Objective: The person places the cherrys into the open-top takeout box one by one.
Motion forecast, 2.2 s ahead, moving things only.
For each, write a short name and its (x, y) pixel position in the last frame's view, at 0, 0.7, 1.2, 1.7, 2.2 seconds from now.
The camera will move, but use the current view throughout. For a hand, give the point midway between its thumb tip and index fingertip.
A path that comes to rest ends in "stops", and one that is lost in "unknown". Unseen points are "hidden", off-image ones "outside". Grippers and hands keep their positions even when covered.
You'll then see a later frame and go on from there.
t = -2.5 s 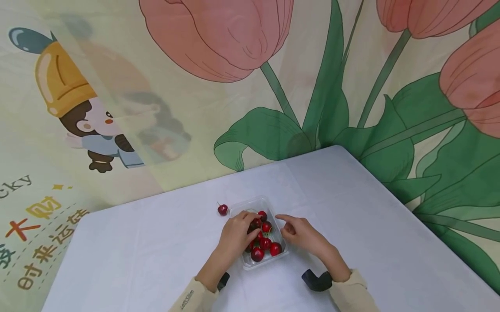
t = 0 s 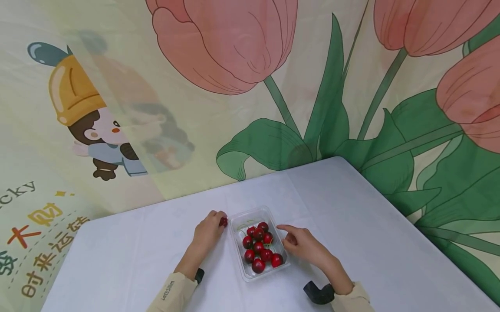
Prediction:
dark red cherry: (223, 222) (220, 220) (229, 220) (242, 230) (244, 232)
left hand: (222, 224) (219, 222) (228, 224) (242, 234) (244, 235)

